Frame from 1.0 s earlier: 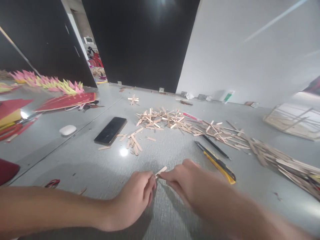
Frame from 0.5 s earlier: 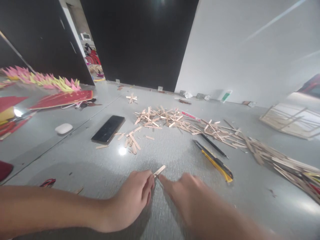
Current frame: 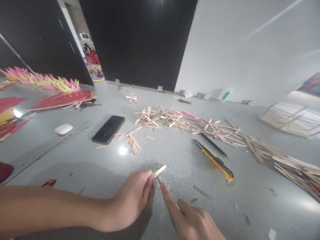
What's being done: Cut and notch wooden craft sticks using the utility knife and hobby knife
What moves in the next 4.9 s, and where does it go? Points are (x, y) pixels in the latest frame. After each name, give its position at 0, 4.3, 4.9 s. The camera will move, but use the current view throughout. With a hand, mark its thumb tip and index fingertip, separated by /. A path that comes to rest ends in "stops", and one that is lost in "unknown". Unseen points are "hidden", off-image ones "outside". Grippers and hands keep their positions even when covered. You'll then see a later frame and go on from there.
wooden craft stick: (158, 172) (164, 178) (162, 184)
yellow and black utility knife: (215, 161) (215, 161) (213, 137)
slim gold hobby knife: (161, 183) (183, 159) (186, 158)
left hand: (155, 180)/(147, 193) (160, 173)/(159, 181) (155, 186)/(153, 185)
right hand: (185, 214)/(161, 185) (196, 158)/(203, 167) (214, 136)/(213, 133)

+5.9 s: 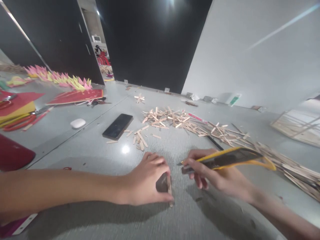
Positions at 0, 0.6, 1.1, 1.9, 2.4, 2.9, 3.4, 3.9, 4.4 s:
wooden craft stick: (170, 187) (168, 192) (168, 192) (169, 192) (169, 192) (169, 193) (167, 187) (172, 191) (168, 177)
yellow and black utility knife: (225, 159) (217, 194) (215, 190) (215, 192) (214, 192) (215, 193) (222, 198) (223, 195) (216, 192)
left hand: (176, 208)/(168, 184) (166, 206)/(176, 183) (169, 217)/(181, 186) (170, 218)/(181, 182) (170, 218)/(181, 183) (172, 221)/(177, 187) (169, 214)/(178, 176) (164, 186)/(162, 186) (166, 195)/(161, 185)
right hand: (188, 162)/(188, 172) (175, 183)/(181, 196) (174, 184)/(178, 193) (174, 183)/(178, 194) (173, 183)/(177, 193) (173, 181)/(183, 197) (176, 180)/(185, 197) (179, 174)/(188, 193) (175, 176)/(177, 185)

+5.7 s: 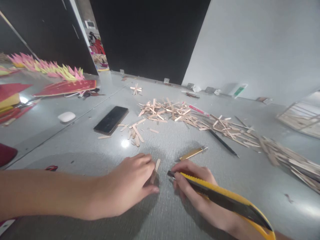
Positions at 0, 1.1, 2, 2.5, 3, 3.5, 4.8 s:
wooden craft stick: (155, 171) (163, 186) (162, 188) (161, 188) (162, 190) (162, 189) (165, 189)
yellow and black utility knife: (220, 197) (204, 207) (208, 206) (210, 205) (207, 208) (211, 208) (213, 207)
left hand: (155, 189)/(148, 183) (156, 179)/(146, 188) (158, 182)/(148, 190) stops
right hand: (175, 174)/(173, 177) (177, 193)/(174, 190) (171, 191)/(168, 192) (169, 188)/(168, 196) (169, 191)/(181, 202) (169, 190)/(167, 196) (176, 189)/(173, 192)

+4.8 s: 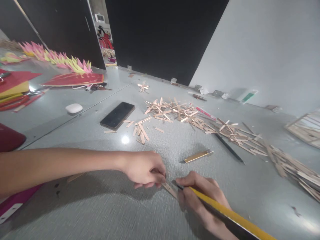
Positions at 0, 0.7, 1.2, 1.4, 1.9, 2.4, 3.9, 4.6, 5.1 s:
wooden craft stick: (169, 189) (166, 187) (166, 189) (166, 188) (167, 188) (166, 188) (178, 157) (171, 175) (168, 180)
yellow and black utility knife: (220, 213) (214, 215) (213, 216) (218, 214) (218, 213) (217, 214) (179, 208) (226, 191) (232, 192)
left hand: (162, 182)/(154, 188) (162, 183)/(155, 188) (164, 184)/(154, 188) (163, 183)/(154, 188) (162, 183)/(154, 188) (162, 184)/(155, 188) (166, 160)/(155, 184) (168, 179)/(164, 186) (167, 198)/(178, 176)
right hand: (181, 190)/(178, 193) (172, 192)/(169, 196) (172, 190)/(178, 201) (172, 192)/(175, 201) (174, 190)/(173, 196) (172, 187)/(182, 201) (187, 198)/(168, 183) (185, 171)/(180, 165) (181, 181)/(180, 184)

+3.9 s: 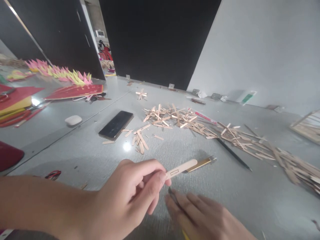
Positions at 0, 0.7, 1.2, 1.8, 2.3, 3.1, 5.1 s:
wooden craft stick: (178, 171) (172, 188) (170, 193) (167, 198) (166, 198) (167, 198) (172, 190)
yellow and black utility knife: (183, 228) (233, 207) (240, 208) (226, 206) (224, 204) (221, 202) (230, 205)
left hand: (164, 174)/(153, 202) (169, 193)/(166, 201) (170, 215)/(181, 189) (171, 224)/(183, 191) (173, 217)/(177, 195) (172, 219)/(178, 193) (167, 183)/(171, 191)
right hand: (191, 216)/(170, 197) (187, 184)/(182, 177) (184, 195)/(183, 198) (173, 191)/(181, 207) unknown

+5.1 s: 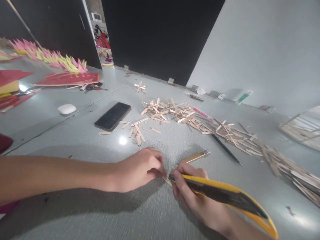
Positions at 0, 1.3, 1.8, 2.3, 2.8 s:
yellow and black utility knife: (220, 193) (224, 201) (221, 185) (227, 192) (224, 193)
left hand: (162, 173)/(165, 181) (150, 186)/(151, 192) (166, 194)/(162, 166) (173, 201)/(166, 179) (172, 205)/(175, 174)

